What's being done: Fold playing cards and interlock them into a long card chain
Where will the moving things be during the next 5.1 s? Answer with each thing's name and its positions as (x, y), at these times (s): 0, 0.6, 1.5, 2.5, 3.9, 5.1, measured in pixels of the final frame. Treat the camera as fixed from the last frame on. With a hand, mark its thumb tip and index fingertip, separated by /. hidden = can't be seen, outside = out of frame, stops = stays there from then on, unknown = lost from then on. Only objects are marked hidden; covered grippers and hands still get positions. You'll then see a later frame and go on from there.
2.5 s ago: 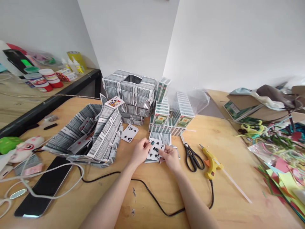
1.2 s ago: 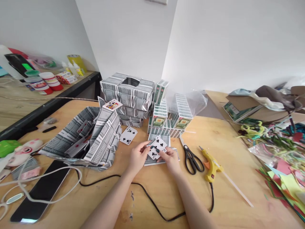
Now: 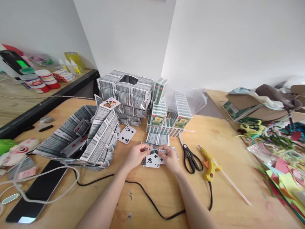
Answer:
black club playing cards: (154, 158) (154, 159) (155, 160) (156, 154) (152, 153) (153, 150)

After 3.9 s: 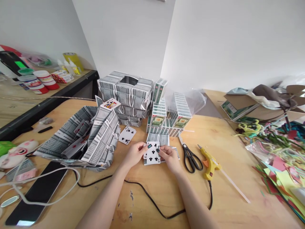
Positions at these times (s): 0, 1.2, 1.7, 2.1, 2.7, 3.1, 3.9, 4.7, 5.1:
left hand: (149, 146)/(148, 152) (148, 147)/(151, 147) (147, 149)/(152, 146) (149, 150)/(153, 147) (148, 149)/(151, 144) (150, 150)/(152, 142) (149, 147)/(151, 144) (149, 148)/(152, 142) (149, 151)/(152, 150)
right hand: (159, 150)/(158, 152) (161, 151)/(160, 153) (162, 151)/(161, 153) (162, 151)/(160, 153) (160, 154)/(159, 160) (156, 157)/(152, 154) (156, 157)/(153, 159) (160, 153)/(159, 160) (159, 154)/(162, 162)

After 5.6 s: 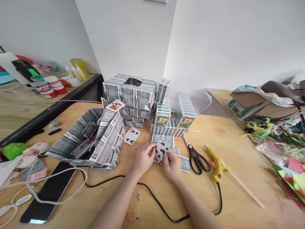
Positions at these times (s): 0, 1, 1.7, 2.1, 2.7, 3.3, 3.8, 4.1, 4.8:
left hand: (154, 150)/(158, 145) (160, 152)/(162, 151) (157, 146)/(157, 150) (156, 146)/(154, 152) (153, 144)/(153, 152) (156, 149)/(157, 142) (157, 149)/(156, 147) (156, 148)/(156, 146) (153, 147)/(153, 146)
right hand: (165, 154)/(164, 161) (167, 150)/(167, 155) (162, 149)/(162, 155) (161, 150)/(162, 156) (163, 149)/(160, 150) (169, 148)/(168, 141) (169, 148)/(167, 143) (166, 149)/(164, 147) (163, 150)/(161, 149)

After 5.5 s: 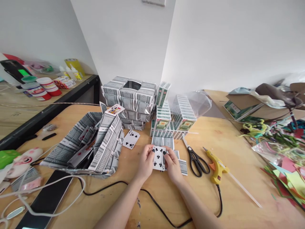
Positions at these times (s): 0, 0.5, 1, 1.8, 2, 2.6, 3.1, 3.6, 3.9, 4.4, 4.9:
black club playing cards: (159, 158) (160, 158) (161, 160) (160, 165) (160, 167) (157, 163) stops
left hand: (155, 152)/(155, 149) (156, 152)/(156, 150) (156, 153)/(159, 152) (157, 156)/(160, 159) (158, 158)/(161, 161) (157, 153)/(160, 153) (158, 152)/(157, 159) (158, 153)/(155, 161) (159, 154)/(155, 162) (158, 152)/(154, 161) (158, 151)/(158, 158)
right hand: (164, 154)/(162, 150) (165, 153)/(163, 151) (166, 154)/(164, 152) (164, 153)/(162, 158) (163, 156)/(163, 160) (161, 155)/(158, 159) (161, 155)/(157, 158) (161, 156)/(161, 162) (161, 159)/(159, 164) (164, 163)/(157, 161) (165, 161)/(159, 158)

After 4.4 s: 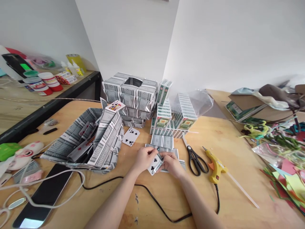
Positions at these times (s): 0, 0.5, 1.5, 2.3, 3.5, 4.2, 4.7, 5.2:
black club playing cards: (156, 163) (156, 162) (162, 154) (160, 154) (157, 156) (157, 155) (159, 153) (160, 155)
left hand: (157, 150)/(153, 159) (157, 149)/(157, 156) (158, 154)/(162, 150) (155, 154)/(160, 150) (154, 151)/(157, 151) (154, 149)/(157, 148) (153, 151)/(159, 144) (157, 153)/(160, 151)
right hand: (162, 161)/(156, 159) (164, 159)/(158, 156) (165, 152)/(164, 151) (164, 151)/(162, 151) (161, 153)/(158, 154) (162, 151)/(160, 152) (167, 150)/(164, 153) (165, 155)/(162, 155)

